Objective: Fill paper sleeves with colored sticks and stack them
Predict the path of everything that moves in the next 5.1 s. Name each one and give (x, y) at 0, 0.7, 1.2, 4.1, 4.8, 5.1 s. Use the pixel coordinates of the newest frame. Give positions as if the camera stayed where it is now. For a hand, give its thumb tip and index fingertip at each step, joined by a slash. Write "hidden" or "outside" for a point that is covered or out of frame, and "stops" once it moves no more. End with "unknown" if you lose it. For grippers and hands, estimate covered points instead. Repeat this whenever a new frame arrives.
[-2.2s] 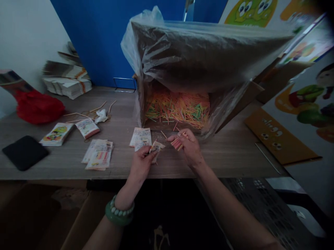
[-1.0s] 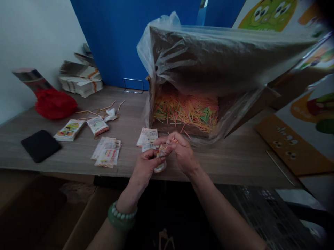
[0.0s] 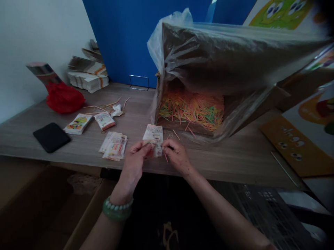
printed sleeve packet: (150, 149) (135, 147) (123, 141) stops
printed sleeve packet: (157, 149) (157, 149) (157, 149) (186, 134) (169, 137) (166, 142)
left hand: (152, 145)/(151, 144) (140, 138)/(138, 140) (125, 135)/(126, 127) (182, 138)/(182, 134) (171, 138)/(166, 142) (167, 141)/(160, 146)
right hand: (166, 147)/(165, 151) (196, 134)/(194, 130) (178, 131)/(176, 132) (167, 141)/(164, 139) (174, 140)/(173, 145) (174, 143)/(172, 146)

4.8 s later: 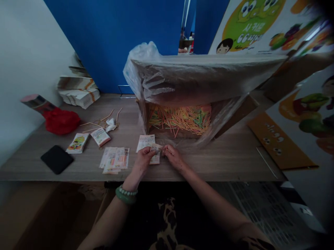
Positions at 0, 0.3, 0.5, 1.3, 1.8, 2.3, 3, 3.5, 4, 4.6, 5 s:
printed sleeve packet: (155, 153) (155, 155) (153, 156) (156, 154) (159, 152) (162, 154) (161, 154) (156, 153) (144, 161) (123, 161) (119, 157)
bunch of colored sticks: (164, 150) (162, 151) (162, 153) (172, 147) (162, 144) (166, 147) hidden hidden hidden hidden hidden
left hand: (159, 151)/(156, 154) (157, 152)/(152, 157) (156, 153)/(149, 157) (157, 154)/(152, 159) (163, 154)/(157, 158) (165, 156)/(160, 158) (166, 153)/(165, 157) (154, 150)/(159, 148) (143, 156)/(149, 158) (123, 153)/(125, 155) (116, 150)/(117, 146)
right hand: (164, 150)/(163, 154) (164, 153)/(162, 155) (163, 155)/(161, 156) (170, 142)/(170, 144) (164, 134)/(165, 136) (167, 139)/(169, 141) (160, 143)/(159, 148) (161, 154)/(159, 151) (147, 164)/(143, 164) (151, 147)/(154, 140) (158, 141)/(156, 144)

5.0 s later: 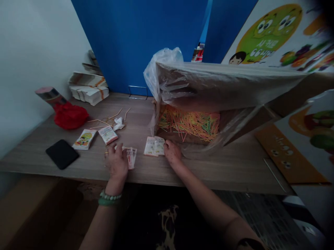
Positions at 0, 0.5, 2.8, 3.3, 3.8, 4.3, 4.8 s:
printed sleeve packet: (158, 146) (164, 146) (175, 155) (179, 153) (182, 157) (164, 155) (162, 161)
left hand: (125, 149)/(125, 146) (167, 149)/(165, 150) (173, 154)/(175, 152) (173, 156)/(181, 151) (176, 156)/(183, 153) (167, 152)/(164, 149) (167, 159)/(162, 163)
right hand: (165, 145)/(163, 147) (166, 150)/(163, 148) (166, 154)/(162, 154) (167, 154)/(164, 151) (166, 155)/(163, 153) (170, 156)/(169, 155) (176, 150)/(176, 154)

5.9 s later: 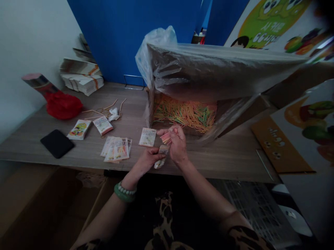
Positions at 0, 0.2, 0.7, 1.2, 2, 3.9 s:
printed sleeve packet: (161, 157) (161, 156) (160, 156) (160, 156) (158, 154) (121, 146)
bunch of colored sticks: (166, 138) (165, 141) (168, 143) (167, 145) (167, 143) hidden
left hand: (167, 156)/(166, 156) (166, 155)/(166, 154) (166, 155)/(161, 157) (165, 156)/(163, 157) (164, 151)/(164, 152) (128, 140)/(130, 143)
right hand: (171, 129)/(170, 131) (169, 134)/(169, 136) (170, 134)/(171, 137) (167, 135)/(170, 138) (169, 135)/(171, 138) (149, 143)/(153, 142)

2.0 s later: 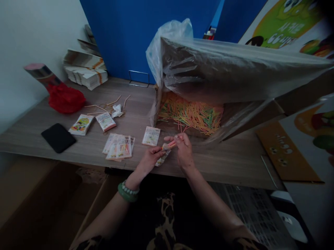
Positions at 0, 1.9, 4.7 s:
printed sleeve packet: (162, 155) (125, 144) (128, 147)
printed sleeve packet: (151, 136) (151, 136) (160, 147)
left hand: (168, 152)/(168, 153) (131, 138)/(133, 142) (166, 143)/(164, 144)
right hand: (175, 136)/(177, 139) (152, 143)/(156, 141) (183, 124)/(183, 124)

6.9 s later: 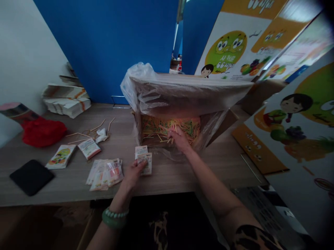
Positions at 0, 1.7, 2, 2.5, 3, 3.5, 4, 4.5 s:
printed sleeve packet: hidden (161, 167) (146, 167) (145, 173) (149, 170) (150, 169) (146, 169) (137, 181)
bunch of colored sticks: (173, 133) hidden (159, 163) (158, 162) (152, 157) (153, 162) hidden hidden
right hand: (170, 131)/(168, 132) (153, 162)/(151, 164) (155, 165)/(154, 162) (159, 158)/(159, 160) (155, 146)/(156, 149) (153, 154)/(156, 156) (146, 172)/(143, 163) (143, 178)/(136, 170)

